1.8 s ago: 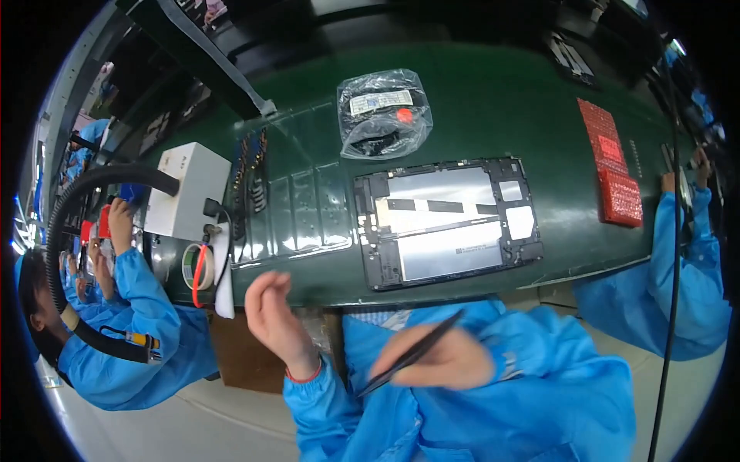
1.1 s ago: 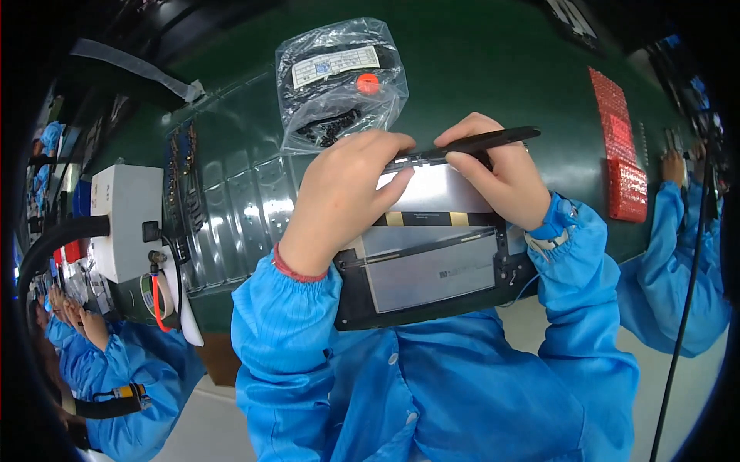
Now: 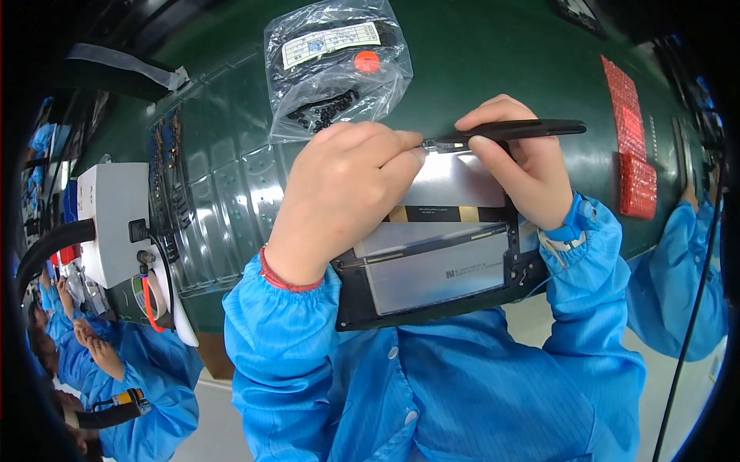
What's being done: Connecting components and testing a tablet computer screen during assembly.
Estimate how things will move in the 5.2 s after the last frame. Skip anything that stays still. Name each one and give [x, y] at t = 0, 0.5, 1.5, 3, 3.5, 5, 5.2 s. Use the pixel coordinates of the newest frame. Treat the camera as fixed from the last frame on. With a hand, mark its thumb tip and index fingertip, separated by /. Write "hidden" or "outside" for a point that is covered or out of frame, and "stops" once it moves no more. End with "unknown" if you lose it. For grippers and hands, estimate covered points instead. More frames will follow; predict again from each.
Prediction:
black tweezers: [509, 131] [493, 128] [530, 115] [489, 341] [466, 367] [488, 392] [502, 411]
thin flex cable: hidden hidden hidden [456, 278] [403, 317] [414, 383] [394, 392]
left hand: [403, 166]/[415, 151] [401, 163]/[409, 151] [176, 151]/[170, 144] [429, 309]/[441, 299] [379, 324]/[392, 332] [387, 351]/[354, 357] [391, 370]/[368, 386]
right hand: [472, 144]/[461, 128] [463, 142]/[453, 126] [506, 120]/[493, 111] [450, 312]/[441, 291] [432, 337]/[424, 319] [410, 368]/[406, 352] [413, 374]/[408, 374]

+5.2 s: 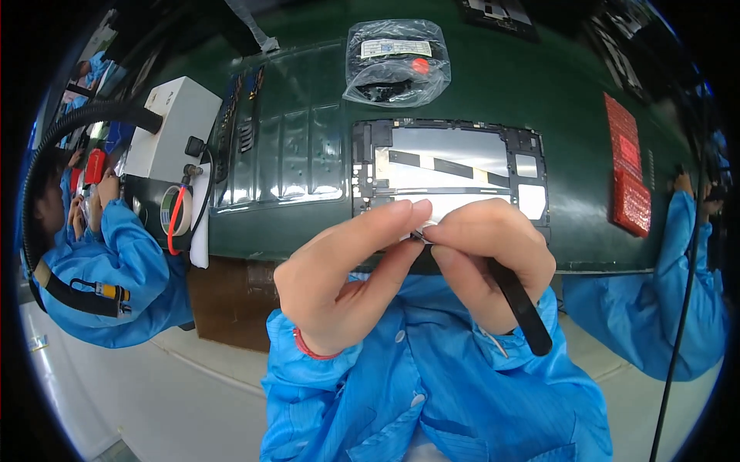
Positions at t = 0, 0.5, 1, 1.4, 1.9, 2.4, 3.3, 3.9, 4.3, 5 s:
black tweezers: [515, 298] [451, 337] [525, 305] [606, 268] [493, 150] [485, 175] [600, 166] [576, 162] [563, 167] [534, 151]
thin flex cable: [421, 233] [405, 216] [453, 200] [531, 217] [467, 110] [455, 124] [506, 128] [519, 138] [516, 138] [509, 135]
left hand: [414, 243]/[406, 202] [385, 239]/[381, 218] [278, 130]/[276, 125] [266, 146]/[274, 126] [441, 104]/[440, 98] [442, 133]/[457, 89] [433, 141]/[481, 114] [419, 151]/[456, 137] [424, 149]/[455, 137] [450, 146]/[464, 153]
right hand: [432, 255]/[432, 231] [400, 263]/[399, 236] [448, 242]/[465, 218] [556, 211]/[559, 195] [490, 127]/[484, 112] [478, 146]/[472, 127] [560, 148]/[560, 128] [546, 155]/[545, 138] [540, 153]/[539, 136] [536, 151]/[529, 132]

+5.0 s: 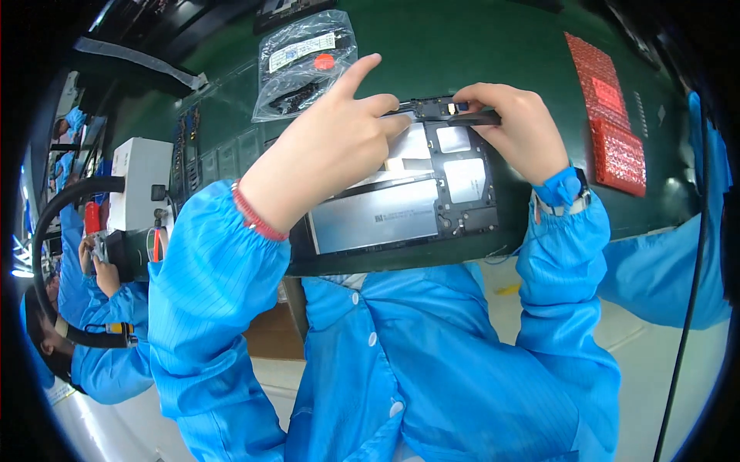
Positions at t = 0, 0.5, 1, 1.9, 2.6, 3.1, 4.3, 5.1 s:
black tweezers: [472, 119] [469, 116] [409, 132] [422, 132] [483, 83] [533, 47] hidden outside
open tablet screen assembly: [382, 179] [382, 179] [370, 181] [310, 180] [347, 242] [295, 172] [365, 192] outside
thin flex cable: [434, 109] [393, 126] [393, 126] [393, 126] [393, 126] [393, 126] [393, 126] hidden
black foam pad: hidden hidden hidden [290, 222] [290, 222] [290, 222] [365, 211] [272, 8]
left hand: [362, 141]/[384, 143] [316, 222]/[338, 189] [369, 291]/[392, 254] [408, 276]/[389, 217] [427, 303]/[462, 305] [462, 249]/[443, 191] [309, 278]/[286, 244] [285, 129]/[288, 104]
right hand: [476, 118]/[461, 98] [466, 105]/[441, 73] [410, 115]/[378, 105] [416, 124]/[359, 92] [520, 68]/[489, 22] [461, 46]/[397, 15] [496, 207]/[503, 171] outside

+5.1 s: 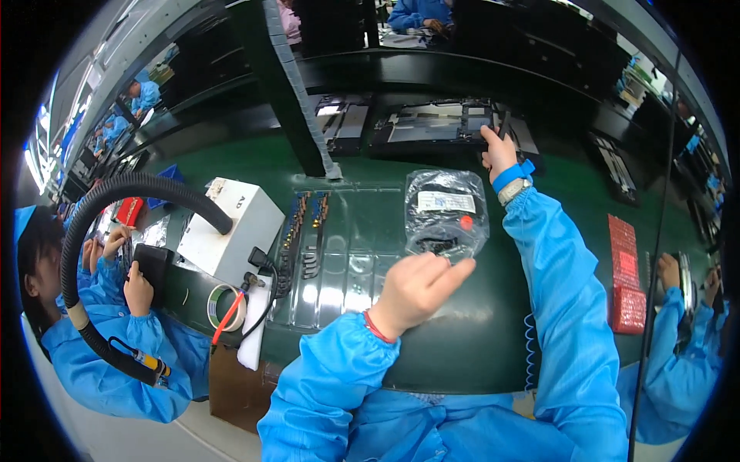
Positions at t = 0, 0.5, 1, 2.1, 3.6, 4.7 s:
black tweezers: [504, 127] [454, 127] [506, 127] hidden [582, 275] [523, 245]
open tablet screen assembly: [437, 125] [390, 124] [287, 146] stops
open tablet screen assembly: [615, 166] [615, 166] [615, 166] [602, 156] [503, 289] [486, 325]
black foam pad: [434, 146] [393, 146] [383, 146] [383, 146] hidden hidden
left hand: [447, 273]/[467, 260] [445, 270]/[469, 259] [437, 262]/[455, 246] [431, 285]/[458, 272] [460, 381]/[450, 343] [419, 222]/[417, 215]
right hand: [480, 124]/[487, 129] [437, 134]/[449, 139] [494, 137]/[490, 135] [600, 169]/[600, 177] [575, 274]/[580, 263] [489, 253]/[485, 238]

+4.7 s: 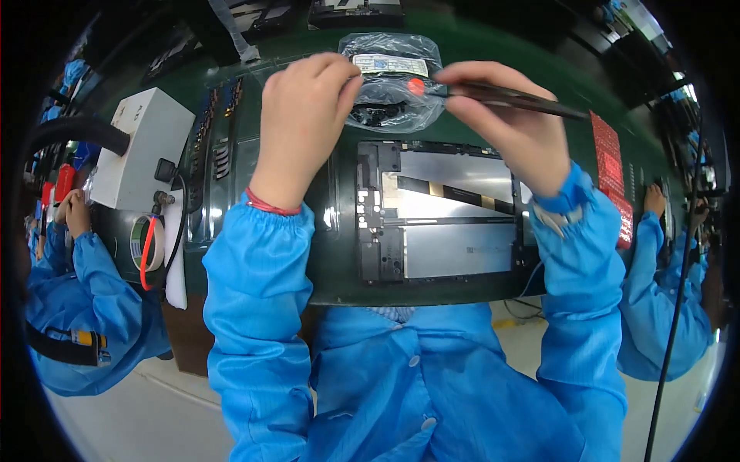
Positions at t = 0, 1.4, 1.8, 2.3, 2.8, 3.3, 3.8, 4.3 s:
black tweezers: [509, 99] [583, 230] [267, 299] [154, 301] [203, 350] [527, 111] [517, 132] [517, 139]
left hand: [357, 80]/[354, 71] [339, 95]/[350, 77] [153, 305]/[151, 286] [150, 350]/[143, 326] [165, 358]/[150, 337] [443, 127]/[451, 121] [444, 156]/[456, 142] [442, 156]/[458, 136]
right hand: [458, 107]/[450, 88] [538, 230]/[543, 206] [239, 329]/[222, 314] [133, 321]/[135, 320] [195, 370]/[183, 359] [498, 117]/[491, 105] [487, 142]/[483, 137] [487, 147]/[484, 139]

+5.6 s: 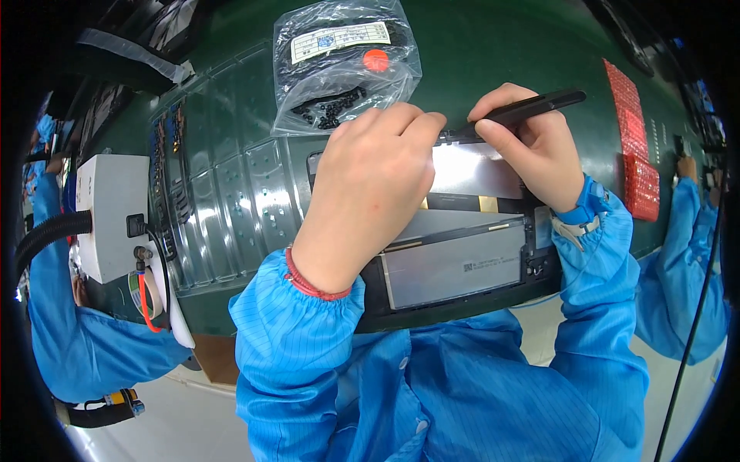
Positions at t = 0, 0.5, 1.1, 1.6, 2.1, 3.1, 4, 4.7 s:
black tweezers: [520, 112] [522, 115] [531, 104] [548, 99] [537, 88] [655, 194] [499, 320] [440, 372]
thin flex cable: hidden hidden hidden hidden [175, 132] [115, 181] [436, 303] [411, 310]
left hand: [417, 149]/[432, 124] [417, 149]/[431, 126] [417, 151]/[432, 127] [227, 137]/[224, 114] [173, 136]/[175, 127] [121, 184]/[100, 159] [438, 363]/[439, 363] [388, 343]/[397, 346]
right hand: [479, 126]/[471, 115] [479, 130]/[471, 120] [487, 119]/[480, 108] [513, 103]/[505, 102] [506, 90]/[496, 87] [623, 174]/[616, 164] [431, 346]/[427, 326] [408, 352]/[404, 338]

